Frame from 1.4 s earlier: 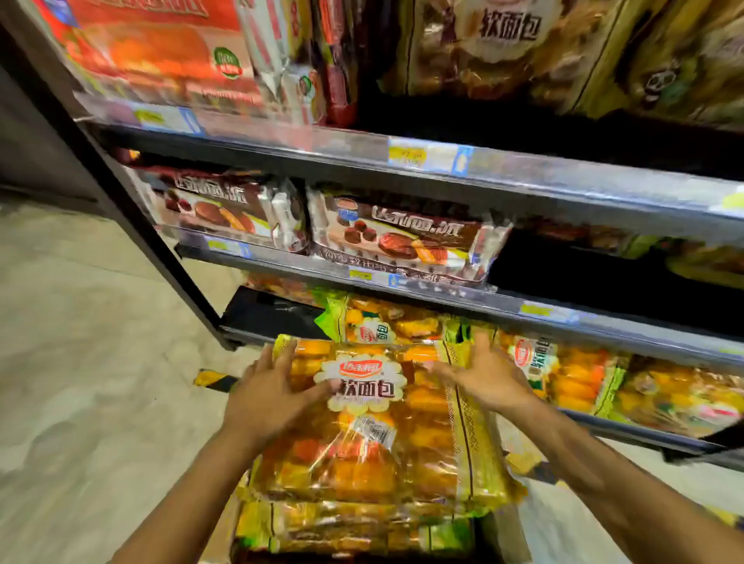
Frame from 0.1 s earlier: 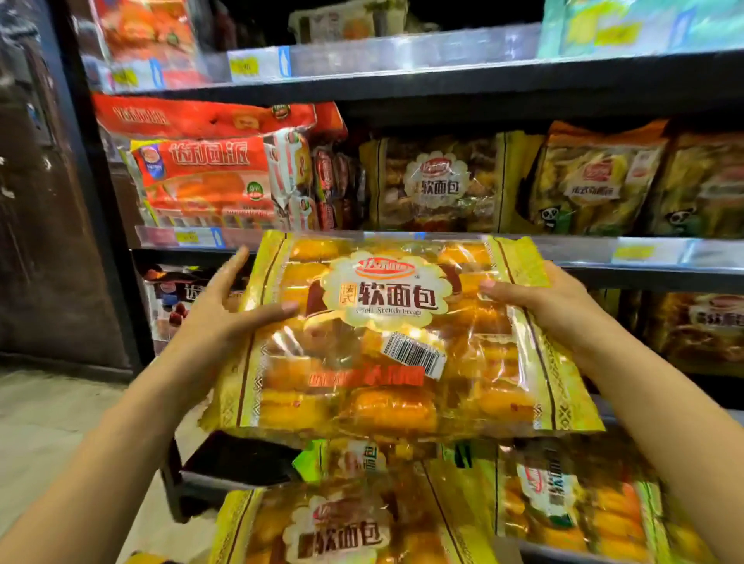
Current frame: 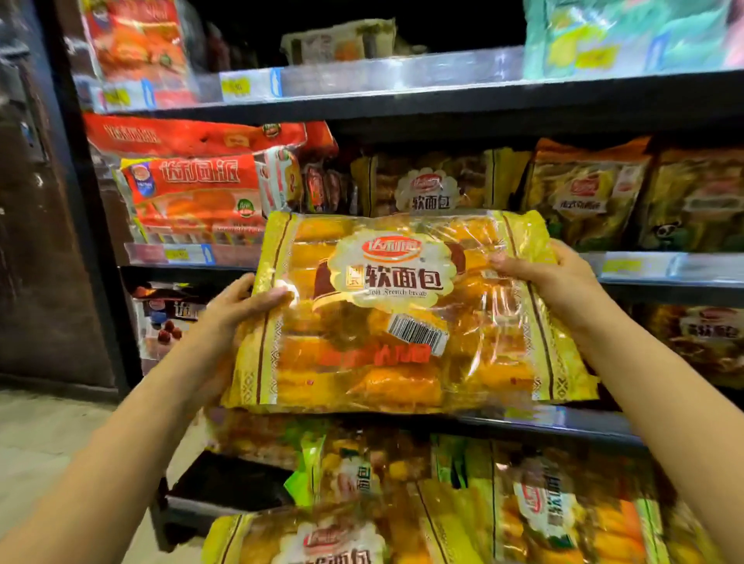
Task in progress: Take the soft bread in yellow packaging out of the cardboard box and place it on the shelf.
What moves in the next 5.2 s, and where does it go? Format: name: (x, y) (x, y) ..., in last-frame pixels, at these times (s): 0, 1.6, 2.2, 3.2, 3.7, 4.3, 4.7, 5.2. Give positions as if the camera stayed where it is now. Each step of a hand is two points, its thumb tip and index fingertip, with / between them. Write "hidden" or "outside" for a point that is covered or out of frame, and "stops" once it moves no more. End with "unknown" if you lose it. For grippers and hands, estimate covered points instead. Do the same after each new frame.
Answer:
yellow soft bread pack: (401, 312) (430, 203) (431, 200) (431, 200) (431, 200) (431, 200) (431, 200) hidden
yellow soft bread pack: (349, 537) (349, 537) (349, 537) outside (354, 546) (404, 403) (445, 226) (443, 188)
left hand: (294, 304)/(288, 275) (388, 214)/(368, 193) (376, 314)/(342, 256) (305, 543)/(236, 502) (289, 507)/(287, 461) (296, 401)/(295, 352) (374, 207)/(371, 211) (380, 195)/(368, 172)
right hand: (489, 262)/(505, 243) (479, 220)/(498, 204) (416, 326)/(450, 269) (399, 560)/(437, 512) (418, 521)/(455, 467) (495, 399)/(520, 324) (514, 214)/(525, 206) (501, 166)/(543, 176)

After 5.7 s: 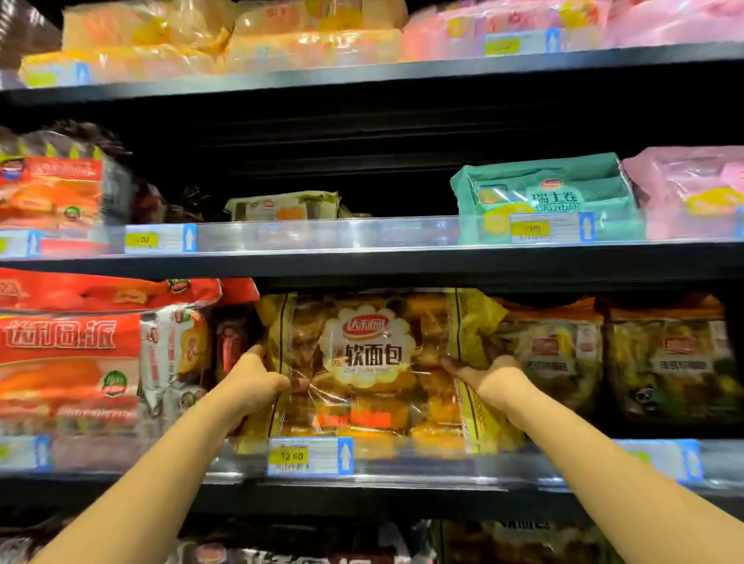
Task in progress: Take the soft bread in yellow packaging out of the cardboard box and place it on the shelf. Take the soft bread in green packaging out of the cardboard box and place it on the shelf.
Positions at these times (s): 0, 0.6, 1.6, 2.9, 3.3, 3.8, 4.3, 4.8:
left hand: (310, 392)/(270, 355) (353, 390)/(306, 344) outside outside outside outside outside (500, 558)/(452, 516)
right hand: (435, 358)/(478, 363) (403, 391)/(456, 361) outside outside outside outside outside outside/(648, 538)

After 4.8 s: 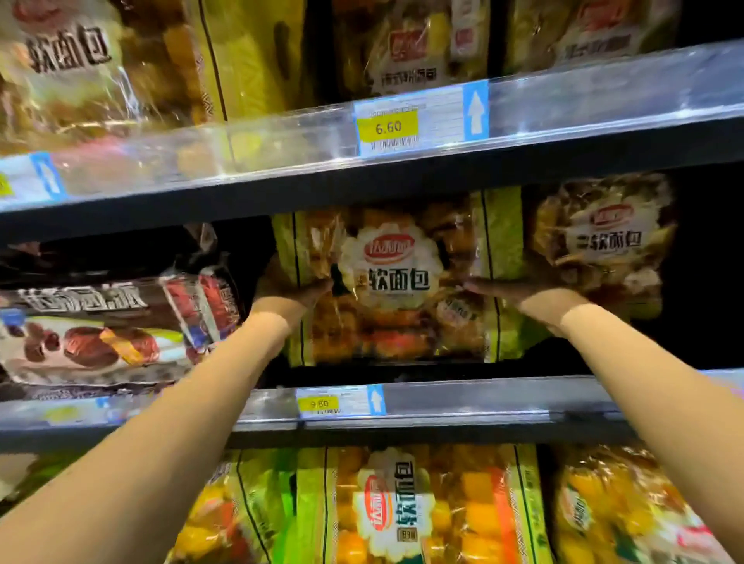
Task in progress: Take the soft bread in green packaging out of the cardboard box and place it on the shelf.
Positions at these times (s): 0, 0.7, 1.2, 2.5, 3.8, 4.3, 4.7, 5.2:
green soft bread pack: (401, 283) (372, 277) (370, 275) hidden (379, 250) (379, 250) (379, 250) hidden
green soft bread pack: hidden hidden hidden outside outside (194, 531) (364, 384) (386, 302)
left hand: (332, 285)/(298, 260) (356, 308)/(309, 249) (351, 307)/(319, 276) outside outside (69, 511)/(180, 434) unknown
right hand: (450, 275)/(492, 255) (416, 303)/(475, 248) (429, 301)/(483, 297) outside outside/(226, 551) (383, 363)/(461, 258) (469, 387)/(477, 332) (481, 274)/(565, 252)

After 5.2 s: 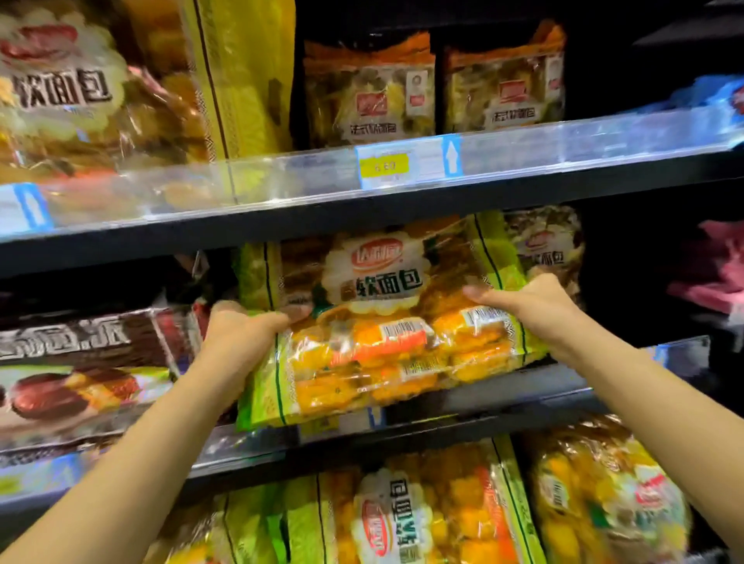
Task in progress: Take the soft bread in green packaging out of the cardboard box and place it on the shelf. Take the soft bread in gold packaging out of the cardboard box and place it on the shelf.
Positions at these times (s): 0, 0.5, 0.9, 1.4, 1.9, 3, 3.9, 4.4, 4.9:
green soft bread pack: (384, 316) (372, 311) (371, 301) (377, 294) (348, 314) stops
gold soft bread bag: hidden hidden hidden hidden hidden hidden outside (553, 359) (573, 329)
gold soft bread bag: outside outside outside outside outside outside (373, 475) (649, 304) (574, 272)
left hand: (319, 304)/(279, 316) (299, 352)/(256, 303) (357, 339)/(307, 270) (347, 344)/(304, 288) outside outside outside/(28, 458) (490, 363)/(445, 332) (517, 330)/(487, 333)
right hand: (459, 287)/(515, 268) (440, 321)/(514, 285) (407, 333)/(466, 326) (407, 333)/(476, 300) outside outside (407, 416)/(406, 330) (641, 243)/(615, 238) (559, 217)/(553, 220)

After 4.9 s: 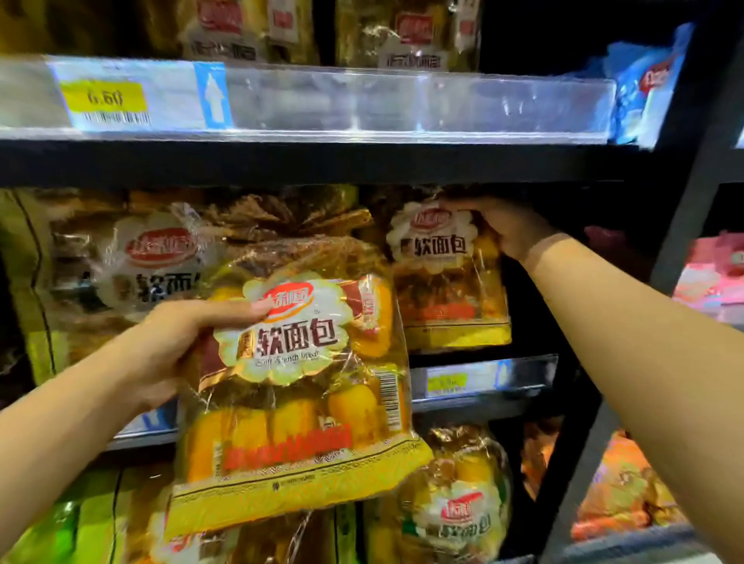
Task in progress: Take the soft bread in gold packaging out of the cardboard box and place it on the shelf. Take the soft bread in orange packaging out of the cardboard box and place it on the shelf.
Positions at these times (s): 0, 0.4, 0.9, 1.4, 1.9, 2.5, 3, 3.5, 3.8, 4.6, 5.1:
gold soft bread bag: (291, 366) (292, 363) (296, 368) (355, 369) (437, 327) (443, 275) (442, 276) (432, 277) (440, 278) hidden hidden
gold soft bread bag: (439, 267) (438, 269) (434, 251) (463, 236) hidden hidden hidden hidden hidden hidden hidden
left hand: (251, 352)/(287, 336) (254, 345)/(285, 331) (264, 308)/(266, 307) (338, 341)/(335, 309) (404, 281)/(342, 279) (426, 299)/(377, 295) (443, 286)/(414, 217) (435, 274)/(418, 219) (434, 291)/(416, 238) outside outside
right hand: (436, 200)/(439, 202) (424, 253)/(484, 240) (418, 249)/(469, 229) (422, 336)/(442, 304) (485, 325)/(469, 299) (457, 250)/(475, 241) (445, 252)/(515, 235) (442, 244)/(512, 221) (452, 258)/(520, 250) outside outside

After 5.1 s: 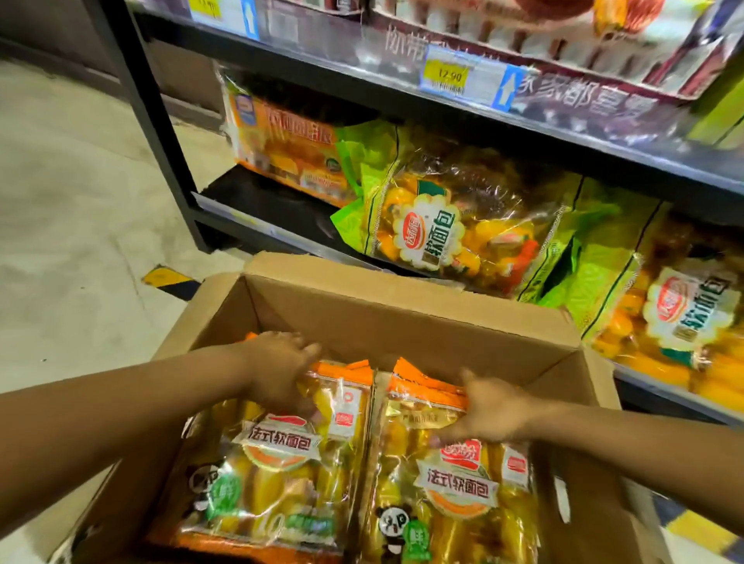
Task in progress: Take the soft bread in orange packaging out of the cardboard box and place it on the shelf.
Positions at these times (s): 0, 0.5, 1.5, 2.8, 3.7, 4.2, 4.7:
orange soft bread bag: (270, 454) (275, 470) (533, 194) hidden hidden hidden hidden
orange soft bread bag: (451, 477) (468, 507) outside hidden hidden hidden hidden
left hand: (321, 419)/(324, 351) (302, 436)/(309, 404) (469, 199)/(439, 117) unknown
right hand: (427, 447)/(453, 393) (488, 481)/(469, 440) outside unknown

